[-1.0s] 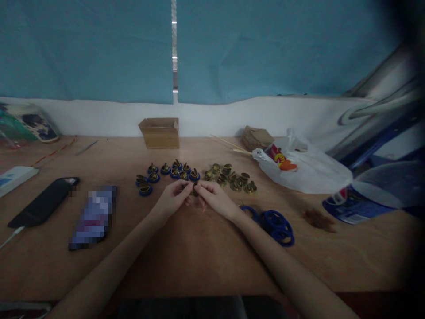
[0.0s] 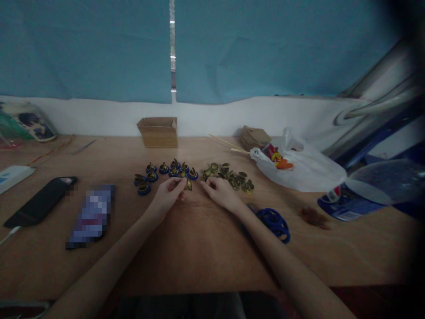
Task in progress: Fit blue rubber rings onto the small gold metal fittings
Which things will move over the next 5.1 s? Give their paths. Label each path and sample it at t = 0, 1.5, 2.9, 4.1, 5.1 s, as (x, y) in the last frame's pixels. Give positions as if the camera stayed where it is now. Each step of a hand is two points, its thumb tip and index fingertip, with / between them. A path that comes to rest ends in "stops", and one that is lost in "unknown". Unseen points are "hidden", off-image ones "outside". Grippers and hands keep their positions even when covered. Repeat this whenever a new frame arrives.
gold metal fitting: (189, 184) (187, 181) (187, 182) (189, 191) (198, 179)
blue rubber ring: hidden (195, 182) (286, 221) hidden hidden
left hand: (188, 180)/(187, 183) (184, 175)/(189, 183) (181, 177)/(191, 183) (196, 197)/(193, 187) (180, 186)/(184, 173)
right hand: (201, 183)/(209, 192) (198, 180)/(194, 185) (280, 219)/(281, 209) (204, 190)/(207, 190) (197, 195)/(191, 184)

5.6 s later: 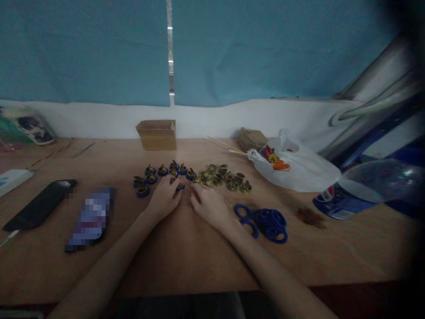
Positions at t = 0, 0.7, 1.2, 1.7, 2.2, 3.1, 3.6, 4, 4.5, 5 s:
gold metal fitting: (179, 184) (185, 188) (185, 185) (184, 188) (186, 191) (187, 184) (188, 186) (188, 189) (189, 187) (188, 180)
blue rubber ring: (180, 187) (184, 188) (186, 179) (183, 184) (186, 185) (187, 179) (187, 181) (188, 185) stops
left hand: (181, 190)/(185, 185) (190, 194)/(192, 180) (190, 191)/(182, 167) (189, 192)/(187, 184) (193, 196)/(190, 186) (195, 193)/(190, 178) (195, 196)/(191, 180) (196, 199)/(193, 184) (193, 195)/(193, 182) (189, 189)/(190, 177)
right hand: (195, 194)/(192, 191) (188, 185)/(194, 189) (190, 185)/(193, 183) (192, 185)/(191, 182) (189, 187)/(190, 181) (193, 184)/(194, 177) (195, 185)/(193, 179) (196, 188)/(194, 184) (197, 188)/(195, 186) (197, 179)/(197, 174)

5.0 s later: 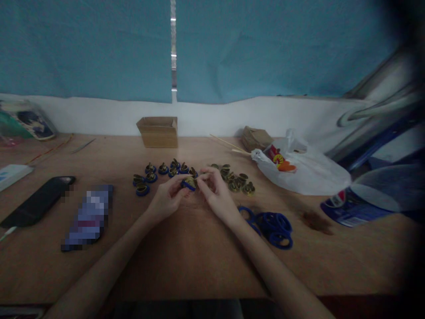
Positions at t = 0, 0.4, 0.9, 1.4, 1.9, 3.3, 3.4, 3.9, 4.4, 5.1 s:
gold metal fitting: (189, 181) (195, 184) (200, 182) (192, 188) (194, 187) (193, 184) (194, 185) (193, 186) (192, 188) (182, 180)
blue rubber ring: (188, 185) (192, 188) (172, 182) hidden hidden (188, 194) hidden hidden hidden (185, 188)
left hand: (190, 189)/(192, 177) (192, 188)/(187, 185) (180, 175)/(173, 173) (191, 182)/(196, 192) (193, 185)/(196, 192) (193, 185)/(198, 186) (192, 187)/(196, 183) (194, 192)/(195, 179) (195, 196)/(196, 183) (182, 175)/(184, 179)
right hand: (199, 180)/(199, 175) (197, 182)/(200, 189) (204, 174)/(211, 183) (190, 197)/(197, 197) (195, 186)/(197, 190) (194, 185)/(196, 182) (195, 184)/(198, 185) (198, 184)/(201, 192) (195, 187)/(200, 197) (220, 184)/(226, 194)

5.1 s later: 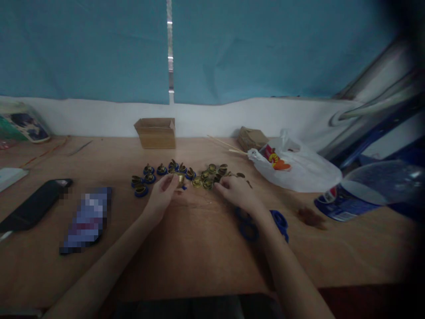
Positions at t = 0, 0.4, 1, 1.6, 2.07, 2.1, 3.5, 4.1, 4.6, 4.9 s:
gold metal fitting: (181, 180) (181, 181) (187, 184) (192, 191) (191, 195) (190, 195) (186, 183) (186, 183) hidden hidden
blue rubber ring: (184, 188) (190, 188) (227, 173) (276, 217) hidden hidden hidden hidden hidden hidden
gold metal fitting: (172, 172) (172, 172) (172, 172) (172, 172) (172, 172) (172, 172) (174, 175) (173, 176) (187, 180) (187, 177)
blue rubber ring: (172, 175) (172, 175) (172, 175) (172, 175) (172, 175) (172, 175) (174, 176) (173, 178) (187, 177) (187, 173)
left hand: (180, 175)/(183, 179) (179, 174)/(187, 180) (187, 179)/(190, 184) (197, 192)/(196, 191) (196, 203)/(193, 193) (195, 202)/(193, 193) (173, 180)/(179, 177) (176, 180)/(175, 169) (187, 189)/(180, 164) (187, 187)/(186, 169)
right hand: (218, 183)/(224, 193) (212, 188)/(216, 191) (224, 180)/(224, 169) (268, 218)/(273, 209) (243, 203)/(240, 199) (233, 203)/(230, 199) (188, 194)/(184, 192) (190, 188)/(188, 190) (186, 182)/(185, 180) (189, 181)/(190, 173)

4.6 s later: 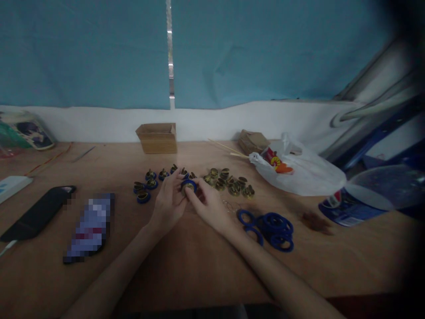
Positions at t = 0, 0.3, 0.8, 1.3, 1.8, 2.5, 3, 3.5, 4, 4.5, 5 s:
blue rubber ring: (189, 183) (188, 180) (188, 182) (189, 185) (188, 183) (186, 184) (184, 187) (187, 188) (184, 188) (181, 186) (190, 195)
left hand: (188, 195)/(181, 170) (188, 194)/(188, 175) (187, 192)/(186, 181) (189, 194)/(190, 182) (189, 194)/(188, 181) (189, 194)/(185, 182) (187, 191)/(188, 185) (196, 201)/(194, 182) (191, 195)/(191, 181) (188, 191)/(186, 178) (191, 195)/(188, 192)
right hand: (187, 189)/(187, 186) (191, 187)/(191, 179) (194, 189)/(193, 179) (194, 190)/(194, 183) (193, 190)/(195, 184) (191, 188)/(191, 184) (191, 193)/(191, 194) (194, 185)/(194, 189) (195, 188)/(193, 189) (192, 189)/(189, 191) (193, 183)/(194, 190)

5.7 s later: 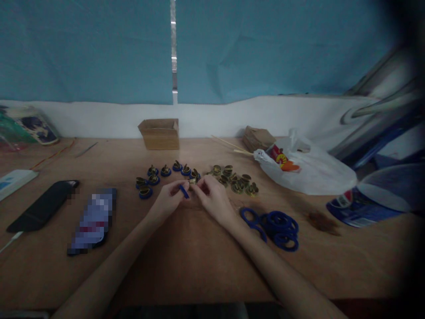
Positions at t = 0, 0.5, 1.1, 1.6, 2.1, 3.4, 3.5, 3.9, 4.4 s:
gold metal fitting: (193, 183) (189, 190) (190, 186) (191, 189) (188, 188) (203, 210) (206, 213) (237, 199) (262, 192)
blue rubber ring: (184, 191) (181, 191) (178, 194) (181, 195) (176, 191) (200, 230) (202, 233) (203, 232) (195, 218)
left hand: (191, 186)/(192, 187) (189, 184)/(188, 179) (189, 184)/(190, 180) (191, 186)/(193, 182) (186, 180)/(188, 179) (202, 219)/(214, 192) (203, 224)/(216, 195) (211, 225)/(216, 210) (200, 220)/(199, 214)
right hand: (193, 185)/(198, 191) (189, 198)/(190, 197) (191, 192)/(193, 195) (191, 196)/(199, 200) (213, 168)/(214, 186) (210, 215)/(206, 205) (207, 220)/(204, 206) (237, 203)/(234, 191) (267, 192)/(267, 188)

